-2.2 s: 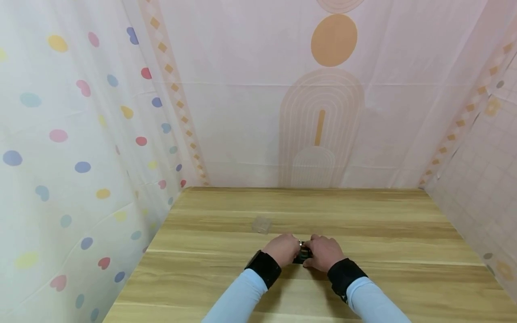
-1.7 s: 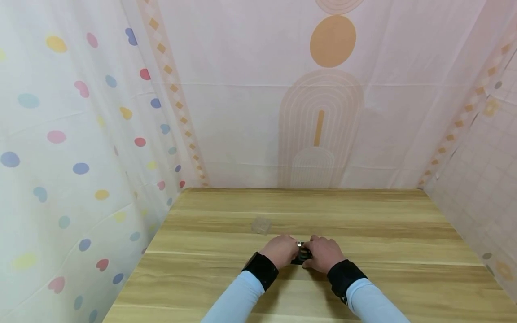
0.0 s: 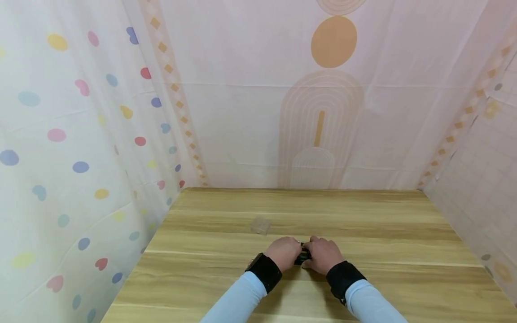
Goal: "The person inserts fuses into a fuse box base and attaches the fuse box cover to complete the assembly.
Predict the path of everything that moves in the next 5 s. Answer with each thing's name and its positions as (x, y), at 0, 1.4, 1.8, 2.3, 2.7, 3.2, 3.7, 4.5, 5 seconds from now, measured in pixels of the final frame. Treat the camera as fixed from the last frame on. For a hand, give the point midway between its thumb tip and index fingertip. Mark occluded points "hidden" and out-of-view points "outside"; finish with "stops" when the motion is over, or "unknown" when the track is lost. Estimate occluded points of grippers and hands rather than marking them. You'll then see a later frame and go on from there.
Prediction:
left hand: (281, 256) (280, 255) (281, 255) (281, 254) (281, 254) (283, 254) (282, 255) (279, 256) (272, 244)

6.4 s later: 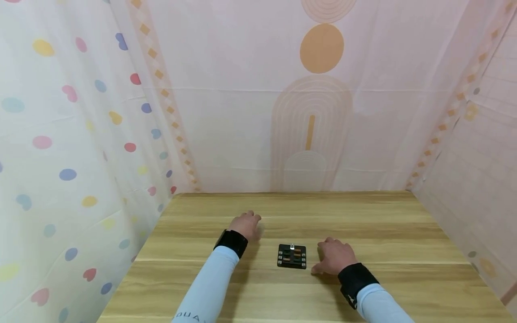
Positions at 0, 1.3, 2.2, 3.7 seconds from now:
clear plastic fuse box cover: hidden (257, 229) (258, 230) (275, 229)
left hand: (247, 227) (245, 232) (246, 233) (263, 230)

